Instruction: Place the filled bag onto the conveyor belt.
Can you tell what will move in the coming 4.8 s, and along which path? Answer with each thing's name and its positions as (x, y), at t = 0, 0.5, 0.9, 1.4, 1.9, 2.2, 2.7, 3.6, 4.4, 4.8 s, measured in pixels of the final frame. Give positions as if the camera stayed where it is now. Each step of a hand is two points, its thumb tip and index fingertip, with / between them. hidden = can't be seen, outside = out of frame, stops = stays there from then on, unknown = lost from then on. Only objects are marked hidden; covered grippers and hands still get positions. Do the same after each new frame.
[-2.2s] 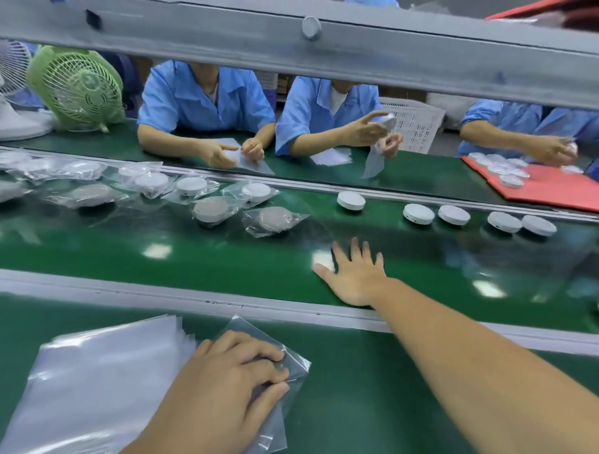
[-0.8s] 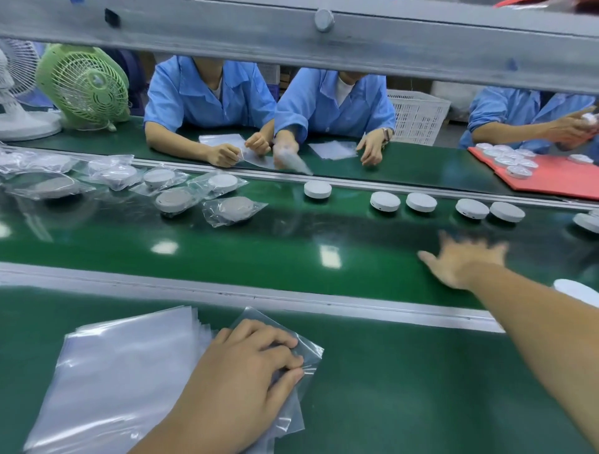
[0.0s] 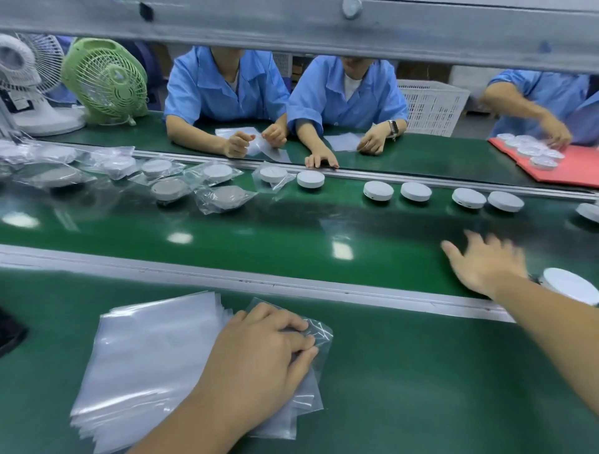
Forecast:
white round disc: (570, 286) (570, 286) (538, 300) (324, 348) (296, 294) (370, 195) (302, 199) stops
white round disc: hidden hidden hidden hidden (583, 274) (583, 274) (535, 288) (342, 342) (378, 220) (359, 219)
white round disc: hidden hidden hidden hidden hidden hidden hidden hidden outside (507, 298)
clear plastic bag: (298, 339) (296, 343) (295, 343) (309, 361) (298, 291) (363, 196) (302, 203) stops
clear plastic bag: hidden hidden hidden hidden hidden (303, 364) (303, 355) (328, 347) (374, 220) (359, 220)
left hand: (316, 350)/(314, 350) (317, 351)/(315, 348) (307, 334)/(307, 337) (316, 317)/(326, 322) (291, 301)/(282, 264) (309, 361)/(307, 345) (309, 354)/(309, 350) (330, 344)/(329, 324) (313, 344)/(310, 333) (314, 348)/(315, 342)
right hand: (445, 242)/(471, 233) (432, 229)/(455, 216) (508, 269)/(512, 273) (336, 353)/(325, 339) (303, 273)/(302, 268) (374, 214)/(364, 208) (518, 262)/(553, 264) (350, 345)/(336, 317) (383, 220)/(378, 222) (574, 283)/(592, 277)

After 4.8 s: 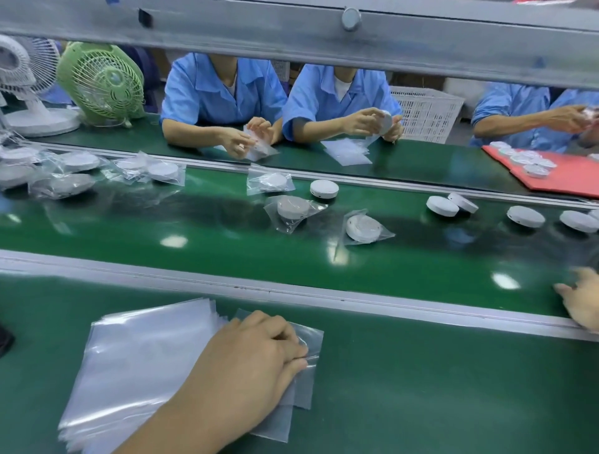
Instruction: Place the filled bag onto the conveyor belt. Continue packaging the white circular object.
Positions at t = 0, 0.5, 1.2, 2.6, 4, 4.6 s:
white round disc: (521, 308) (342, 346) (409, 217) (239, 203) stops
white round disc: hidden hidden hidden outside (319, 341) (344, 232)
clear plastic bag: (298, 360) (305, 352) (407, 215) (241, 206) stops
clear plastic bag: hidden hidden (297, 373) (303, 354) (289, 362) (339, 236)
left hand: (310, 357)/(311, 350) (303, 322)/(313, 318) (312, 385)/(311, 343) (317, 367)/(319, 358) (300, 316)/(310, 317) (237, 374)/(230, 334)
right hand: (566, 291)/(583, 285) (356, 346)/(345, 332) (400, 228)/(388, 222) (475, 257)/(507, 253) (348, 343)/(325, 329) (355, 239)/(352, 233)

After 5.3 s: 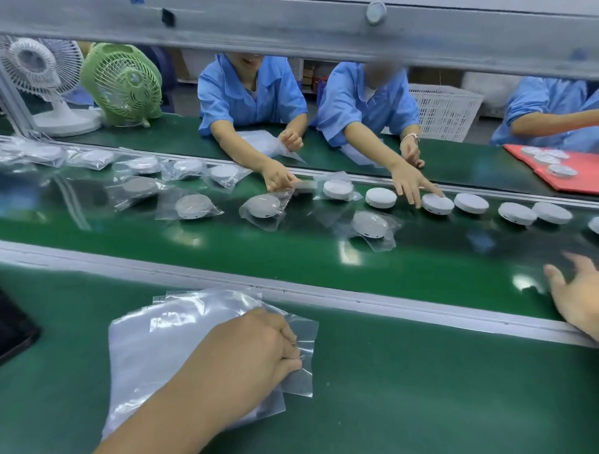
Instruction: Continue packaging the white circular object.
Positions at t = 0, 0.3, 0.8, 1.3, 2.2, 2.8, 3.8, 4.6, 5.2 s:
white round disc: hidden outside outside (489, 253) (392, 214) (297, 201) stops
clear plastic bag: (292, 354) (319, 360) (319, 360) (307, 348) (389, 213) (296, 205) stops
clear plastic bag: hidden hidden hidden hidden hidden (303, 362) (322, 347) stops
left hand: (307, 352)/(309, 350) (329, 372)/(330, 376) (332, 374)/(329, 376) (322, 340)/(327, 339) (265, 338)/(256, 312) (324, 355)/(329, 341) (319, 364)/(318, 366) stops
right hand: (538, 263)/(568, 268) (383, 264)/(404, 240) (539, 277)/(580, 275) (504, 263)/(490, 241) (389, 218)/(380, 210) (536, 277)/(569, 280) (489, 246)/(516, 241) (514, 264)/(542, 264) (456, 238)/(473, 227)

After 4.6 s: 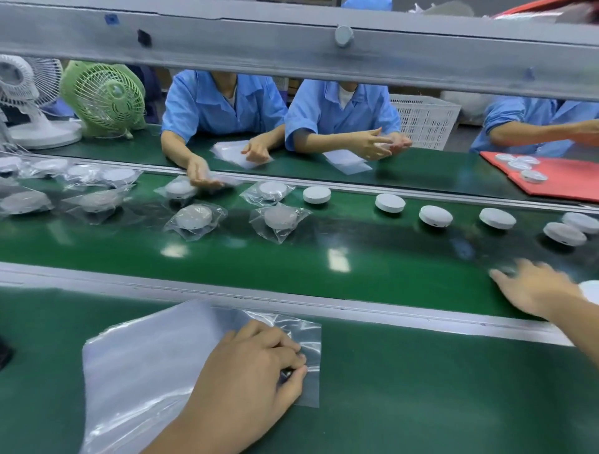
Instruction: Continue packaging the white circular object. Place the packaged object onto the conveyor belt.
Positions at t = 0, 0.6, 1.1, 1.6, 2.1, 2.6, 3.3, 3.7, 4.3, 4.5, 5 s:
white round disc: (590, 291) (590, 291) (401, 300) (296, 360) (380, 222) (298, 211) stops
white round disc: hidden hidden hidden hidden hidden hidden outside outside (541, 258) (378, 297) (317, 369)
clear plastic bag: (295, 354) (295, 357) (295, 355) (299, 354) (371, 218) (297, 214) stops
clear plastic bag: hidden hidden hidden hidden (268, 350) (278, 353) (288, 350) (288, 351) (285, 339) (285, 335) (311, 355)
left hand: (305, 378)/(303, 377) (305, 377)/(305, 378) (295, 340)/(298, 345) (312, 341)/(304, 303) (281, 391)/(284, 372) (293, 368)/(293, 371) (299, 372)/(298, 372) (300, 373)/(300, 371) (296, 354)/(300, 358) (294, 336)/(300, 336) (307, 337)/(303, 312)
right hand: (491, 268)/(518, 267) (436, 244)/(451, 233) (399, 305)/(389, 293) (311, 360)/(303, 326) (383, 234)/(371, 231) (464, 273)/(481, 262) (382, 259)/(396, 236) (478, 267)/(494, 260) (546, 268)/(548, 252) (395, 301)/(376, 291) (303, 355)/(302, 341)

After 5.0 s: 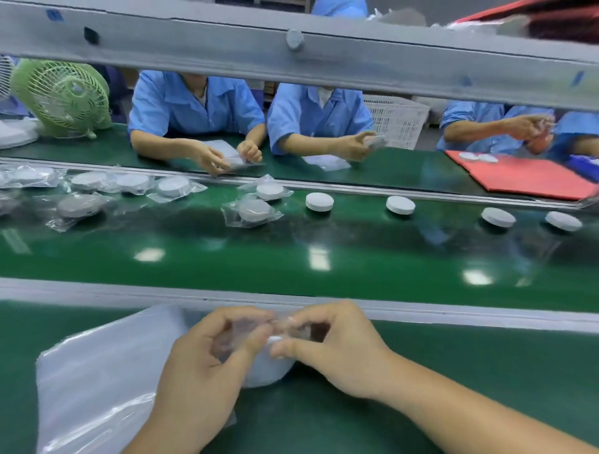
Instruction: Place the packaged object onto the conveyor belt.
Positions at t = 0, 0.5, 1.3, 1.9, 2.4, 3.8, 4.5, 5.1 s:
white round disc: (269, 360) (96, 221) stops
clear plastic bag: (266, 348) (90, 226) stops
clear plastic bag: hidden (245, 347) (329, 360) (355, 367) (348, 366) (334, 358) (386, 347) (525, 362)
left hand: (271, 332)/(267, 309) (240, 365)/(242, 368) (338, 346)/(335, 346) (370, 345)/(364, 352) (373, 353)/(363, 358) (358, 349)/(356, 345) (388, 313)/(379, 326) (521, 322)/(506, 329)
right hand: (268, 350)/(268, 337) (334, 250)/(329, 250) (384, 297)/(390, 270) (411, 300)/(426, 278) (420, 299)/(425, 282) (420, 300)/(422, 282) (424, 298)/(431, 274) (531, 327)/(541, 301)

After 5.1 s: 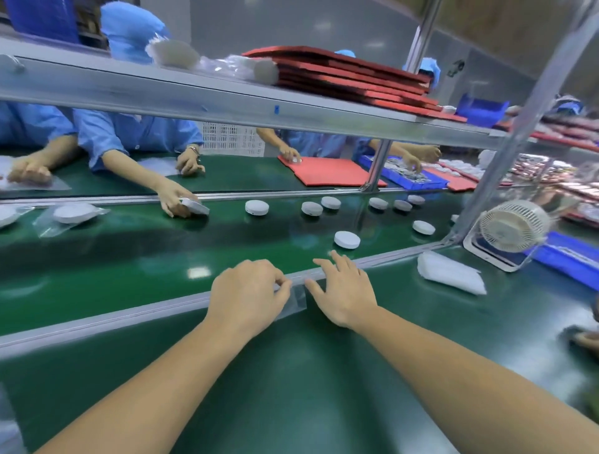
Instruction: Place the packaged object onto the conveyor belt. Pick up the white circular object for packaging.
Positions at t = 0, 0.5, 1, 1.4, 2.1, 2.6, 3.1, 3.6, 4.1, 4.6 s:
white round disc: (347, 240) (347, 240) (347, 240) (347, 240) (162, 336) (72, 329) (129, 233) (99, 241) stops
clear plastic bag: (288, 300) (410, 330) (310, 319) (34, 308) (140, 354) (64, 316) (122, 235) (92, 245) stops
clear plastic bag: hidden hidden hidden hidden hidden hidden outside (135, 365) (176, 347) (204, 341)
left hand: (287, 274)/(284, 282) (380, 293)/(376, 300) (294, 274)/(294, 283) (91, 272)/(94, 283) (164, 321)/(166, 333) (115, 292)/(111, 274) outside (148, 362)/(138, 369) (181, 344)/(182, 349) (208, 327)/(196, 345)
right hand: (308, 277)/(317, 258) (403, 296)/(415, 276) (329, 277)/(339, 260) (256, 246)/(268, 231) (196, 337)/(174, 325) (129, 306)/(124, 295) (128, 258)/(134, 252) (171, 307)/(172, 298) (206, 320)/(215, 319) (307, 274)/(310, 268)

